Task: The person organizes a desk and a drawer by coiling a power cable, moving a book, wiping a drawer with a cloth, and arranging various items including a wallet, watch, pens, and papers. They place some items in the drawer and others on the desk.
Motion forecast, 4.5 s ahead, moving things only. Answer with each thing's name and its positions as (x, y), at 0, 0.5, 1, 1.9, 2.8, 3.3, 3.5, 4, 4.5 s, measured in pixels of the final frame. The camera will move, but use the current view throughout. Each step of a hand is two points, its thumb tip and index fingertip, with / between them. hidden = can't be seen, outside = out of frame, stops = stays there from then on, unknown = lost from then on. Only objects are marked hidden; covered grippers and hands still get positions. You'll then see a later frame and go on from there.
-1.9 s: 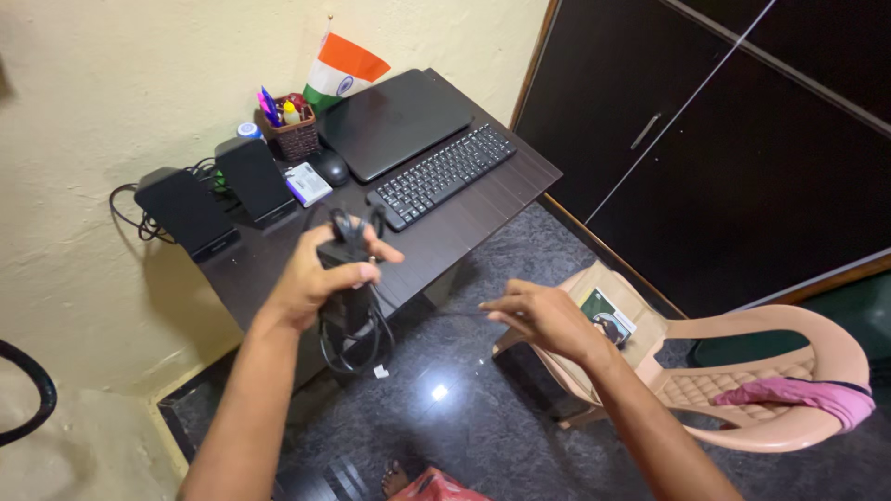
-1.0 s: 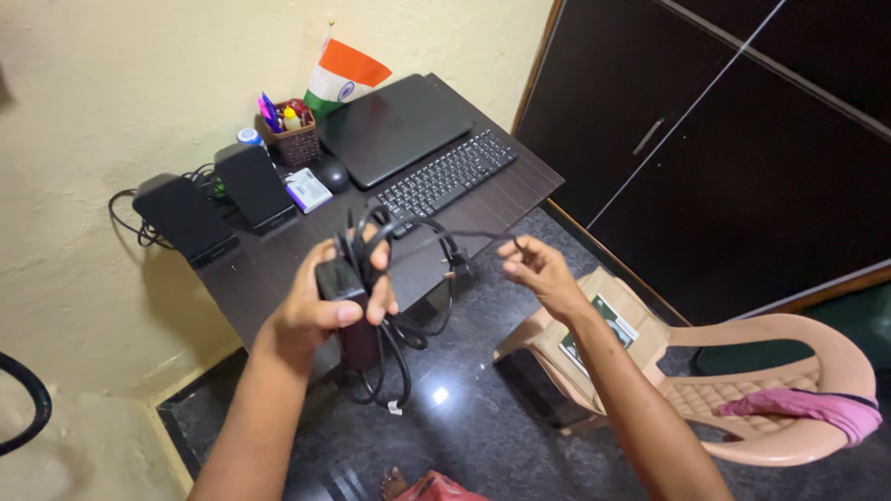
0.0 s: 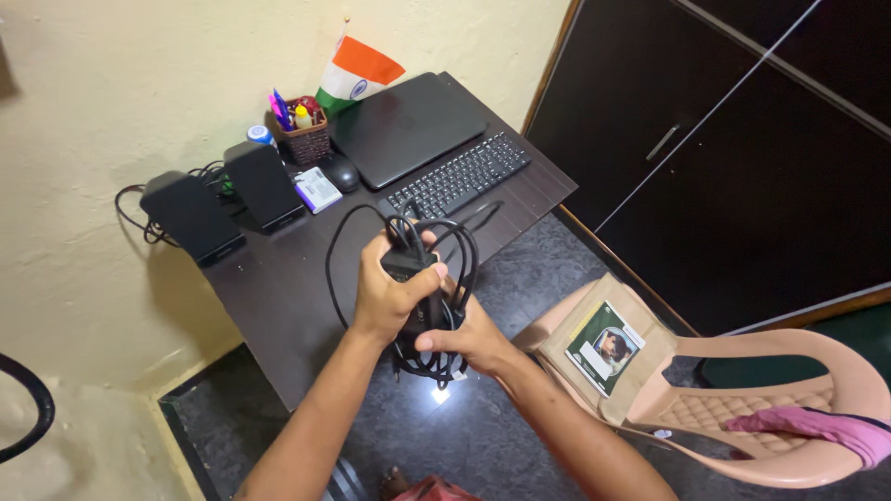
black power adapter with cable: (422, 295) (398, 320) (373, 321) (361, 303) (353, 285) (318, 259) stops
left hand: (441, 268)/(428, 238) (381, 288)/(396, 269) (334, 280)/(365, 260) (355, 260)/(331, 260) (329, 270)/(302, 254) (335, 361)/(334, 351) (335, 422)/(333, 417) outside outside
right hand: (418, 344)/(415, 277) (408, 338)/(382, 292) (405, 294)/(387, 303) (346, 280)/(344, 276) (372, 261)/(374, 241) (332, 362)/(323, 354) (328, 426)/(318, 420) outside/(316, 497) outside/(360, 500)

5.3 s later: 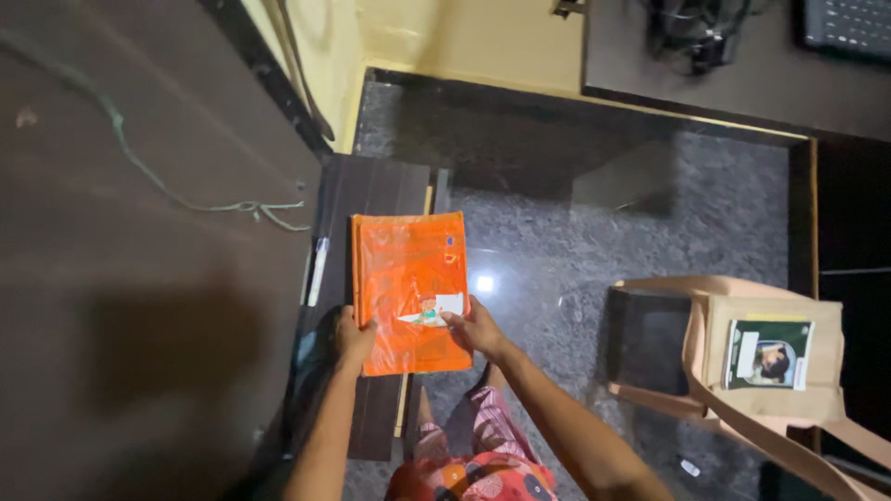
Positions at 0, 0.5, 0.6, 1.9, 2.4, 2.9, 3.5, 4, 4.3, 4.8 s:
orange book: (411, 294) (516, 289) (549, 297) (824, 391) (805, 358) stops
pink cloth: hidden outside outside outside outside outside (621, 312) (480, 282) (446, 252) (444, 238)
white marker pen: (317, 271) (317, 271) (317, 271) (317, 271) (317, 271) (317, 271) (317, 271) (317, 271) (317, 271) (382, 257)
left hand: (375, 320)/(360, 309) (479, 304)/(469, 284) (520, 311)/(513, 289) outside outside outside (614, 291)/(610, 273) (415, 300)/(406, 280) (389, 303)/(372, 266) (383, 275)/(372, 268)
right hand: (443, 312)/(446, 301) (547, 327)/(554, 310) (576, 339)/(581, 323) outside outside outside (643, 312)/(635, 297) (498, 235)/(507, 216) (445, 260)/(445, 219) (410, 226)/(406, 193)

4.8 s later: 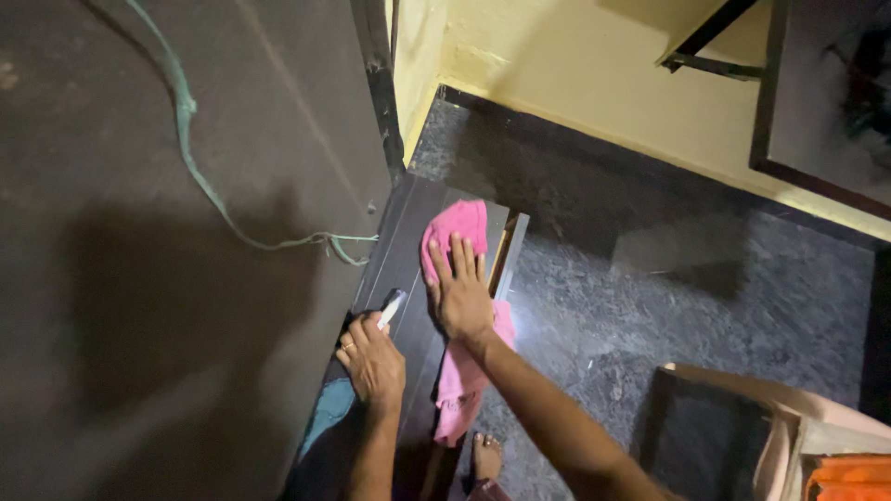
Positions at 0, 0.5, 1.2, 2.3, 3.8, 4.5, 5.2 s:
pink cloth: (462, 299) (442, 289) (433, 467) (470, 301) outside (441, 442) (534, 480)
white marker pen: (388, 312) (381, 317) (374, 351) (392, 323) (390, 359) (392, 354) (384, 353)
wooden drawer with dark front: (476, 355) (476, 355) (476, 355) (476, 355) (476, 355) (449, 382) (475, 388)
left hand: (384, 326)/(375, 315) (378, 327)/(372, 316) (370, 355)/(370, 344) (387, 337)/(379, 320) (409, 392)/(392, 344) (412, 401)/(394, 346) (399, 398)/(384, 345)
right hand: (429, 278)/(433, 240) (390, 279)/(383, 243) (348, 472)/(344, 436) (450, 241)/(463, 208) (478, 463)/(467, 463) (459, 377)/(445, 384) (545, 424)/(532, 426)

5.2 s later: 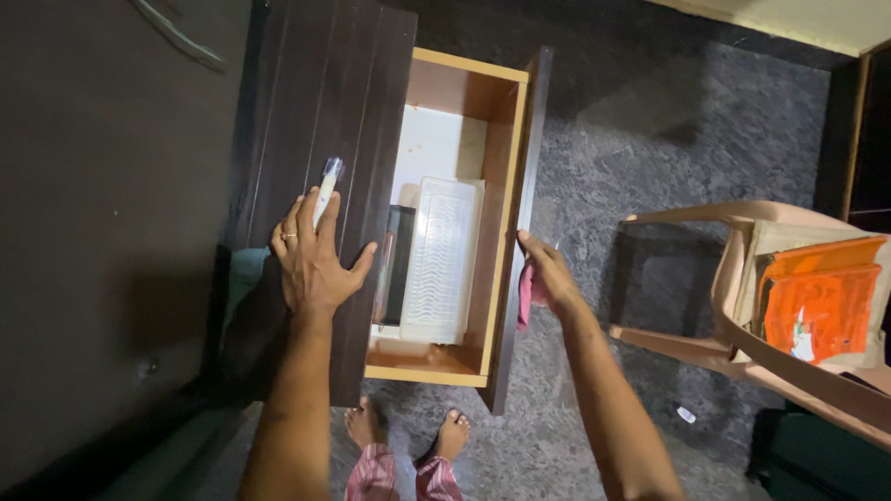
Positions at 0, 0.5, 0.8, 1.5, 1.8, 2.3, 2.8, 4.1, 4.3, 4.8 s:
pink cloth: (528, 292) (599, 203) (486, 51) (272, 135) stops
white marker pen: (326, 189) (312, 196) (316, 207) (318, 212) (318, 213) (315, 216) (321, 211) (327, 208) (330, 208) (326, 217)
translucent plastic tray: (443, 260) (443, 260) (443, 260) (444, 265) (429, 267) (478, 193) (331, 61) (358, 77) stops
black leather wallet: (397, 264) (397, 264) (397, 264) (397, 264) (397, 264) (397, 264) (397, 264) (428, 272) (435, 266) (506, 289)
left hand: (369, 245)/(333, 194) (359, 248)/(319, 198) (363, 258)/(322, 209) (366, 258)/(324, 210) (365, 260)/(323, 211) (366, 262)/(319, 214) (360, 256)/(332, 239) (342, 248)/(335, 226) (335, 249)/(332, 221) (325, 238)/(316, 213)
right hand: (526, 239)/(516, 248) (671, 170)/(653, 166) (575, 41)/(568, 15) (429, 274)/(482, 253) (421, 285)/(465, 273) (492, 218)/(514, 213) (373, 63)/(388, 50) (423, 276)/(437, 273) (443, 275)/(467, 265) (522, 306)/(540, 291)

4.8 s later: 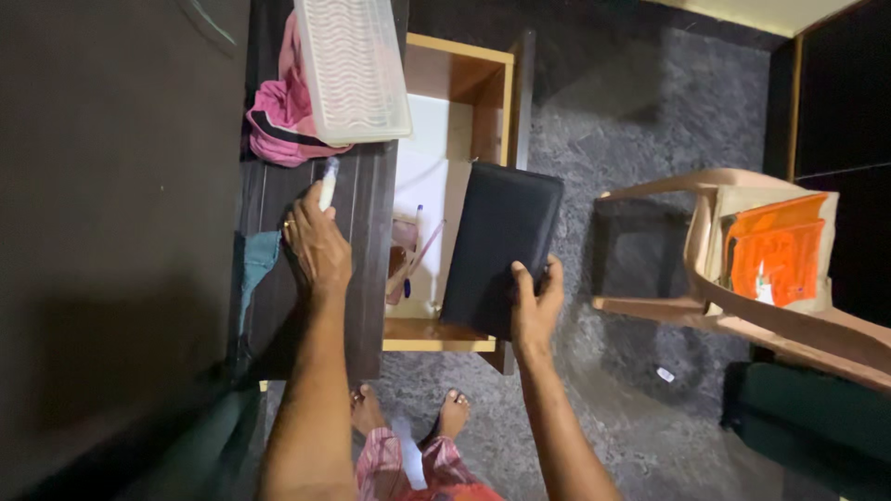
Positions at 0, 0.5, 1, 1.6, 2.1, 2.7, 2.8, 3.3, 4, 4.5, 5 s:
white marker pen: (327, 185) (325, 237) (356, 232) (353, 223) (352, 221) (350, 224) (350, 224) (346, 224) (342, 222) (334, 227) (304, 242)
black leather wallet: (501, 250) (392, 251) (317, 221) stops
orange-strap watch with phone case and pen: (404, 257) (404, 257) (404, 257) (418, 224) (410, 212) (404, 216) (406, 216) (406, 222) (406, 231) (425, 219) (353, 208)
left hand: (326, 206)/(317, 181) (325, 261)/(314, 234) (353, 255)/(340, 231) (347, 244)/(336, 223) (348, 243)/(335, 222) (344, 244)/(333, 224) (344, 244)/(332, 223) (342, 243)/(330, 223) (338, 242)/(326, 223) (330, 246)/(317, 230) (304, 253)/(293, 244)
right hand: (518, 265)/(533, 251) (421, 269)/(438, 244) (433, 265)/(436, 249) (420, 228)/(442, 223) (403, 210)/(414, 213) (385, 236)/(383, 228) (387, 236)/(383, 232) (383, 244)/(377, 240) (391, 243)/(387, 242) (435, 216)/(438, 203) (356, 204)/(366, 175)

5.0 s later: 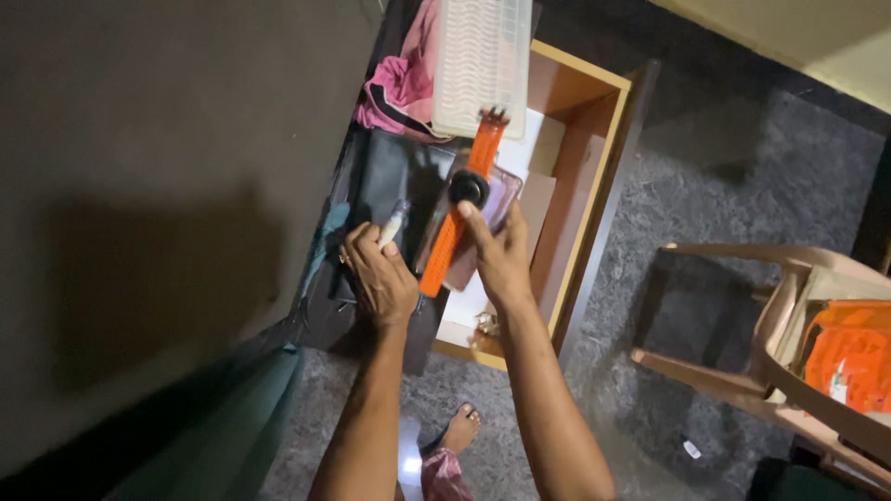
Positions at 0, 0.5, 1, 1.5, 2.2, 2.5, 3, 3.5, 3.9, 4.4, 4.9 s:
white marker pen: (391, 228) (367, 264) (437, 268) (447, 263) (452, 264) (452, 265) (449, 266) (454, 254) (481, 217) (448, 206) (448, 206)
orange-strap watch with phone case and pen: (465, 212) (397, 202) (387, 186) stops
blue-capped ballpoint pen: hidden hidden hidden hidden hidden hidden (485, 214) (450, 204) stops
left hand: (389, 240)/(379, 227) (369, 271)/(356, 257) (427, 285)/(421, 264) (423, 279)/(426, 252) (430, 282)/(427, 257) (431, 283)/(428, 256) (428, 280)/(426, 259) (429, 282)/(419, 243) (449, 290)/(441, 257) (450, 295)/(461, 263) (444, 296)/(451, 257)
right hand: (460, 207)/(475, 180) (398, 190)/(425, 163) (471, 191)/(474, 170) (448, 259)/(454, 230) (435, 265)/(434, 254) (453, 253)/(456, 232) (498, 198)/(516, 171) (450, 268)/(451, 239) (489, 202)/(499, 185) (466, 198)/(471, 190) (490, 235)/(515, 211)

